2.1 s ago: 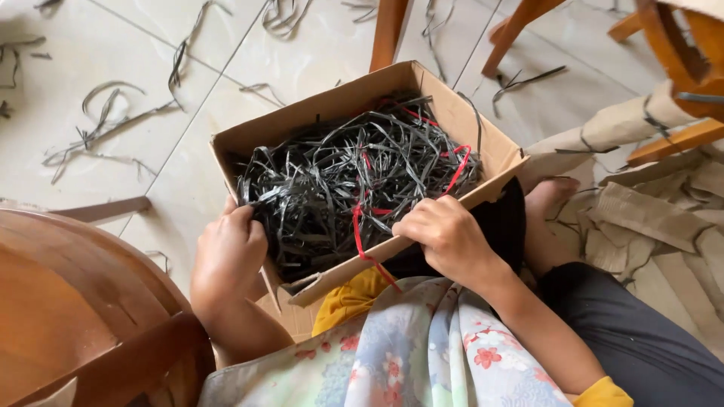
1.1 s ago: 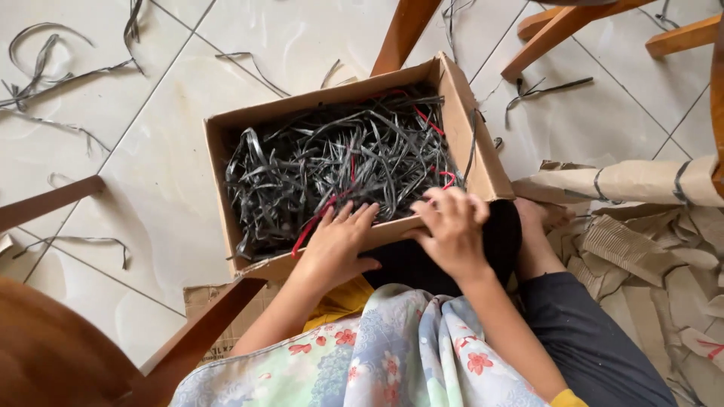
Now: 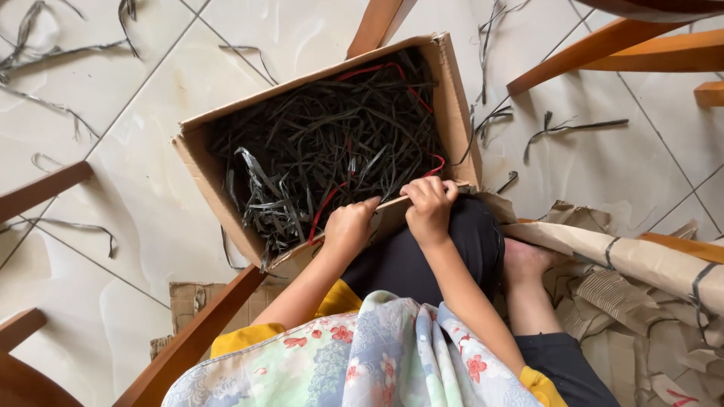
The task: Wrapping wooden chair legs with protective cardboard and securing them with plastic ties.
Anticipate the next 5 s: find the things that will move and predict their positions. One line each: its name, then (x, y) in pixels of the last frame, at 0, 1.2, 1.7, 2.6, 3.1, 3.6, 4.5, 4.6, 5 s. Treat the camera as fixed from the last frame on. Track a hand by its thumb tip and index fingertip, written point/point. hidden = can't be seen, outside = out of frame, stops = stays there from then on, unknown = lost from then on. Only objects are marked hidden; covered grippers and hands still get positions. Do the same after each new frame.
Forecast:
cardboard box of plastic ties: (328, 153) (333, 128) stops
bunch of black plastic ties: hidden (432, 174) (399, 179) (463, 342) outside outside (509, 246) (503, 243) (545, 240)
left hand: (364, 214)/(380, 201) (352, 203)/(352, 177) (352, 212)/(338, 181) (485, 330)/(506, 274) outside outside (487, 254)/(476, 231) (489, 254)/(479, 231) (553, 234)/(577, 224)
right hand: (415, 192)/(401, 194) (446, 158)/(431, 162) (404, 164)/(390, 170) (465, 326)/(459, 327) outside outside (533, 280)/(525, 282) (524, 274)/(517, 274) (533, 242)/(527, 246)

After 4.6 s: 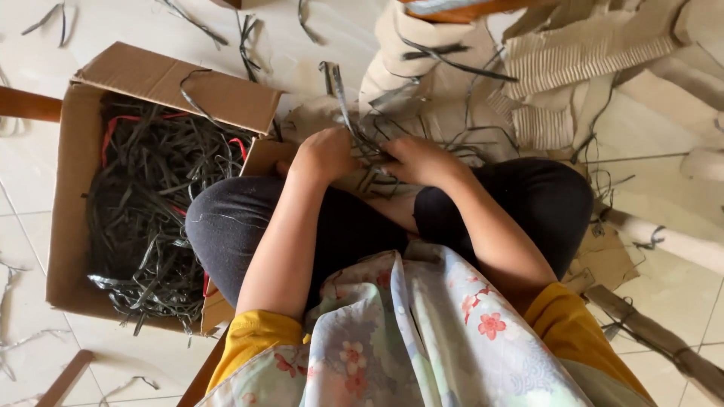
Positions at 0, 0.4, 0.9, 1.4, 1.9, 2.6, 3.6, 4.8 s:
bunch of black plastic ties: (364, 141) (338, 133) (307, 116) (297, 109) (325, 129) stops
black plastic tie: hidden hidden hidden (277, 58) (404, 105) (490, 80) (415, 109) (446, 91)
left hand: (361, 167)/(342, 153) (290, 155)/(315, 102) (288, 101)/(288, 79) (282, 79)/(298, 81) (380, 121)/(389, 110) (408, 117)/(365, 98) (410, 98)/(398, 70) (359, 64)/(357, 36)
right hand: (381, 165)/(391, 162) (326, 152)/(330, 157) (297, 137)/(297, 147) (316, 165)/(326, 105) (429, 128)/(414, 130) (504, 82)/(510, 83) (401, 108)/(422, 81) (460, 72)/(464, 72)

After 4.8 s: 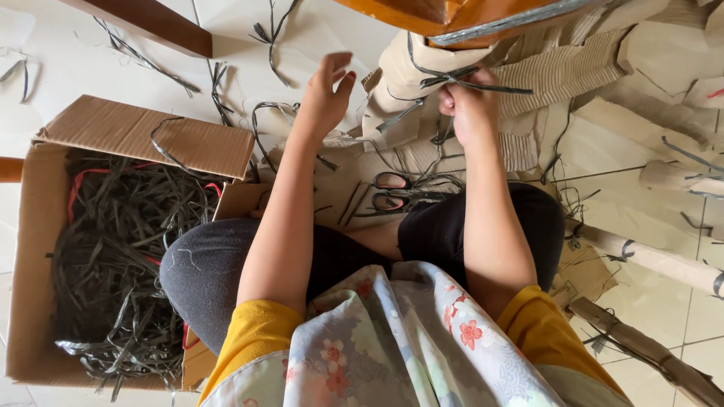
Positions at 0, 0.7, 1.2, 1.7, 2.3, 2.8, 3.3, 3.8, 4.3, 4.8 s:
black plastic tie: (436, 102) (370, 82) (377, 147) (395, 146) (405, 146) (411, 134) (408, 136) (395, 134) (390, 133) (399, 141)
left hand: (351, 81)/(348, 55) (355, 89)/(356, 90) (372, 154)/(372, 153) (399, 170)/(398, 176) (391, 137)/(393, 138) (401, 139)/(393, 139) (396, 142)/(396, 137) (352, 122)/(363, 135) (340, 91)/(350, 106) (342, 87)/(347, 100)
right hand: (448, 84)/(451, 83) (438, 92)/(435, 89) (410, 143)/(405, 136) (405, 149)/(400, 149) (403, 163)/(407, 164) (414, 140)/(410, 137) (413, 141)/(409, 138) (420, 162)/(414, 154) (412, 167)/(405, 176) (447, 137)/(436, 137)

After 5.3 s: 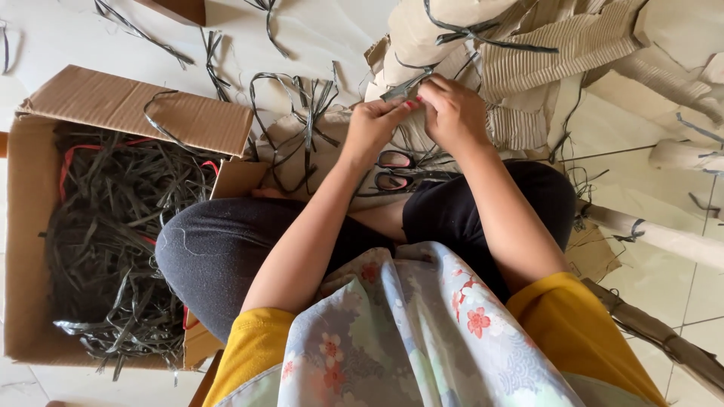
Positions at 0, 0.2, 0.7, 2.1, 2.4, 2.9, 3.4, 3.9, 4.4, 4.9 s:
black plastic tie: (414, 98) (415, 101) (416, 97) (410, 102) (400, 107) (388, 110) (397, 105) (397, 99) (398, 94) (398, 92)
left hand: (406, 106)/(406, 110) (408, 108)/(408, 116) (393, 96)/(410, 98) (403, 101)/(391, 122) (393, 103)/(391, 103) (388, 104)/(390, 98) (388, 107)/(387, 105) (387, 108)/(386, 113) (389, 106)/(386, 109) (389, 109)/(390, 90)
right hand: (430, 95)/(426, 102) (428, 102)/(427, 102) (437, 96)/(430, 107) (436, 118)/(434, 115) (409, 144)/(406, 139) (409, 133)/(406, 130) (400, 112)/(400, 109) (405, 105)/(399, 95) (402, 101)/(409, 80) (405, 99)/(404, 78)

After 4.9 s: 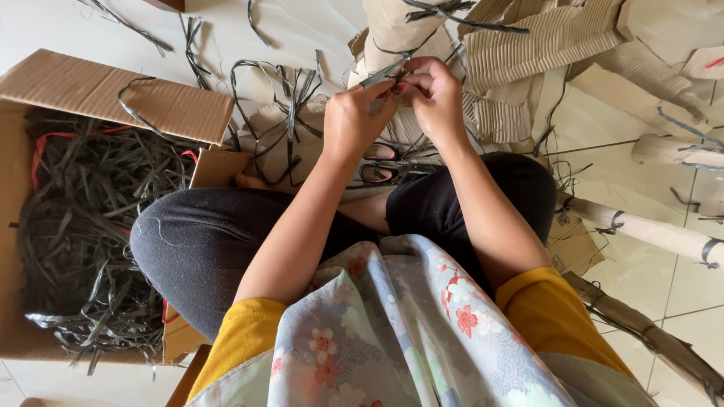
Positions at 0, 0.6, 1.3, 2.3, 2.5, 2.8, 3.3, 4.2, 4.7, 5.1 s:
black plastic tie: hidden hidden hidden (382, 129) (412, 131) (432, 115) (459, 97) (398, 108) (390, 100) (382, 95)
left hand: (388, 99)/(389, 80) (374, 92)/(369, 80) (377, 193)/(365, 169) (387, 208)/(388, 201) (363, 194)/(364, 189) (398, 191)/(395, 164) (361, 165)/(353, 149) (378, 118)/(367, 81) (377, 103)/(365, 82) (366, 94)/(360, 76)
right hand: (404, 90)/(404, 68) (426, 71)/(420, 67) (428, 101)/(443, 87) (358, 144)/(353, 153) (410, 122)/(400, 125) (424, 114)/(412, 115) (468, 117)/(464, 119) (400, 114)/(407, 106) (382, 99)/(400, 103) (382, 94)/(394, 97)

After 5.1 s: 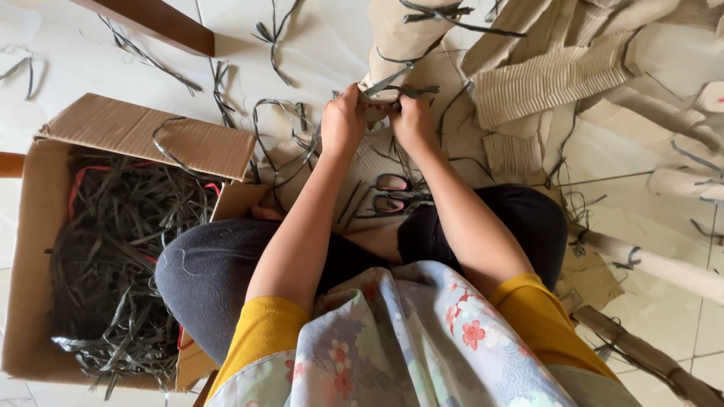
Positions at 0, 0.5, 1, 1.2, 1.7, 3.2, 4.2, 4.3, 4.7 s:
black plastic tie: (380, 107) (405, 112) (409, 144) (400, 112) (381, 106) (420, 106) (394, 123) stops
left hand: (365, 107)/(359, 90) (351, 106)/(346, 78) (318, 111)/(311, 107) (366, 112)/(344, 95) (382, 105)/(369, 65) (360, 89)/(362, 53) (378, 123)/(379, 120) (386, 120)/(385, 119) (397, 110)/(391, 114)
right hand: (380, 107)/(392, 110) (409, 140)/(409, 114) (435, 141)/(414, 134) (417, 121)/(409, 100) (383, 110)/(378, 101) (425, 92)/(420, 71) (406, 117)/(406, 116) (409, 123)/(404, 120) (399, 137)/(393, 133)

